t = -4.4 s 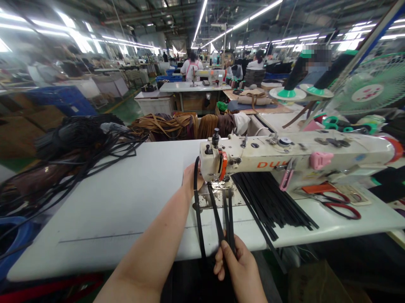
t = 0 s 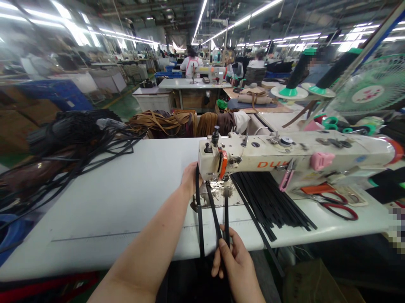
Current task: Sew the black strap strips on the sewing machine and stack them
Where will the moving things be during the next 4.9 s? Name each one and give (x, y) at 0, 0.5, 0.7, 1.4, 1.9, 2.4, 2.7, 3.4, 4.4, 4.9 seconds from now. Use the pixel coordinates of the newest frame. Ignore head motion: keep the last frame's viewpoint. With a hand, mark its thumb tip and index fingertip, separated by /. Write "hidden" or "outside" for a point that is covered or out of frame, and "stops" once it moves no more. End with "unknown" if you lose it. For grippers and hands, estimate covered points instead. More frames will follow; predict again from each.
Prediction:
black strap strip: (214, 212) (214, 212) (213, 211) (216, 218) (212, 204) (210, 194) hidden hidden hidden hidden
black strap strip: (227, 226) (226, 225) (227, 225) (230, 228) (232, 226) (231, 225) (229, 225) (227, 223) (216, 218) (215, 216)
right hand: (219, 233)/(219, 227) (218, 232)/(219, 226) (219, 232)/(219, 226) (222, 234)/(219, 231) (233, 240)/(227, 247) (231, 239)/(227, 233) (230, 238)/(226, 236) (229, 239)/(224, 235) (221, 235)/(218, 219) (221, 233)/(217, 218)

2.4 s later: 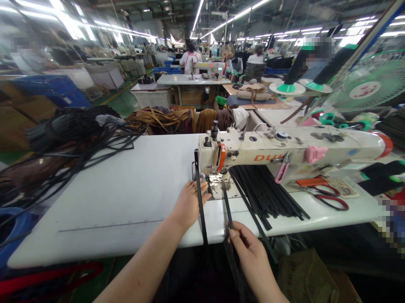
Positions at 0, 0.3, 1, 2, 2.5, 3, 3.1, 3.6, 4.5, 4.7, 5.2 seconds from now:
black strap strip: (229, 215) (227, 215) (225, 214) (215, 210) (214, 207) (214, 208) (214, 208) (214, 211) (210, 188) hidden hidden
right hand: (230, 227)/(225, 223) (228, 227)/(224, 225) (227, 228)/(222, 225) (220, 225)/(217, 211) (219, 223)/(216, 210) (219, 223)/(216, 211) (219, 224)/(217, 211) (220, 224)/(216, 215) (222, 218)/(217, 214) stops

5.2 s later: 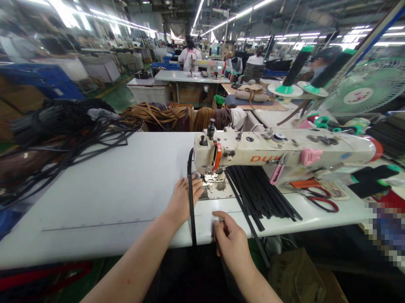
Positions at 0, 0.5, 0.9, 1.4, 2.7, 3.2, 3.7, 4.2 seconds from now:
left hand: (201, 189)/(205, 184) (192, 181)/(197, 181) (184, 176)/(187, 175) (181, 177)/(183, 174) (184, 182)/(187, 180) (186, 181)/(189, 180) stops
right hand: (216, 219)/(212, 215) (216, 218)/(212, 215) (215, 220)/(212, 218) (213, 215)/(211, 211) (237, 202)/(254, 183) (240, 199)/(256, 187) (245, 192)/(246, 190) (239, 191)/(244, 188)

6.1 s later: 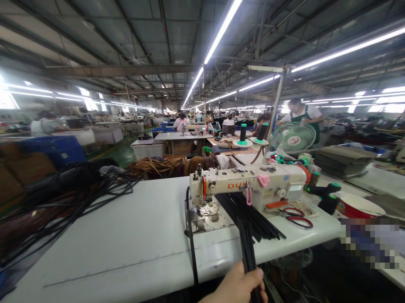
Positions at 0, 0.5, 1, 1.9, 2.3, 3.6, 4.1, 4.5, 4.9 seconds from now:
long chain of sewn black straps: (191, 238) (191, 238) (191, 238) (191, 238) (191, 238) (191, 238) (191, 238) (188, 224) (188, 224)
bundle of black strap strips: (249, 261) (254, 209) (228, 204) (221, 210) (214, 215) (225, 262) (223, 252) (225, 252) (229, 252)
left hand: (262, 264)/(258, 272) (260, 225)/(254, 221) (240, 209)/(236, 211) (242, 210)/(232, 211) (227, 212)/(217, 228) (178, 205)/(177, 204) unknown
right hand: (233, 261)/(225, 259) (223, 234)/(222, 221) (216, 237)/(213, 227) (209, 236)/(210, 227) outside/(213, 293) (224, 280)/(222, 286) (223, 271)/(220, 281) (218, 271)/(221, 281) (219, 265)/(222, 277)

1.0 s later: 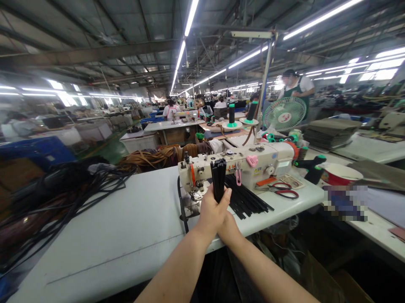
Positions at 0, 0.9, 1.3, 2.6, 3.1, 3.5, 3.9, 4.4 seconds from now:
bundle of black strap strips: (219, 187) (212, 193) (203, 199) (219, 237) (217, 230) (219, 230) (222, 229) (224, 230)
left hand: (229, 190)/(225, 193) (231, 191)/(222, 193) (216, 194)/(208, 211) (172, 193)/(171, 193) unknown
right hand: (210, 217)/(207, 209) (204, 217)/(204, 209) (218, 273)/(208, 265) (218, 253)/(218, 257) (216, 245)/(216, 253) (212, 246)/(216, 253) (213, 241)/(218, 249) (216, 242)/(222, 243)

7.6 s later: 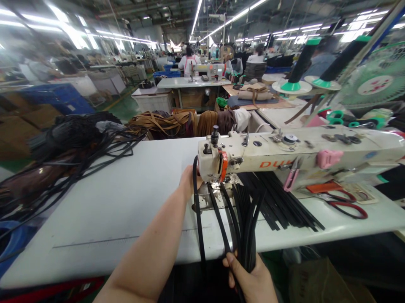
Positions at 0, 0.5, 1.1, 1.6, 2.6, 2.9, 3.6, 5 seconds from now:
black strap strip: (220, 221) (219, 219) (215, 212) (212, 197) hidden hidden hidden hidden
right hand: (226, 247)/(232, 257) (226, 248)/(231, 256) (235, 251)/(235, 254) (233, 255)/(236, 257) (231, 259)/(232, 264) (228, 260)/(230, 266) (224, 250)/(229, 256) (219, 247)/(227, 242)

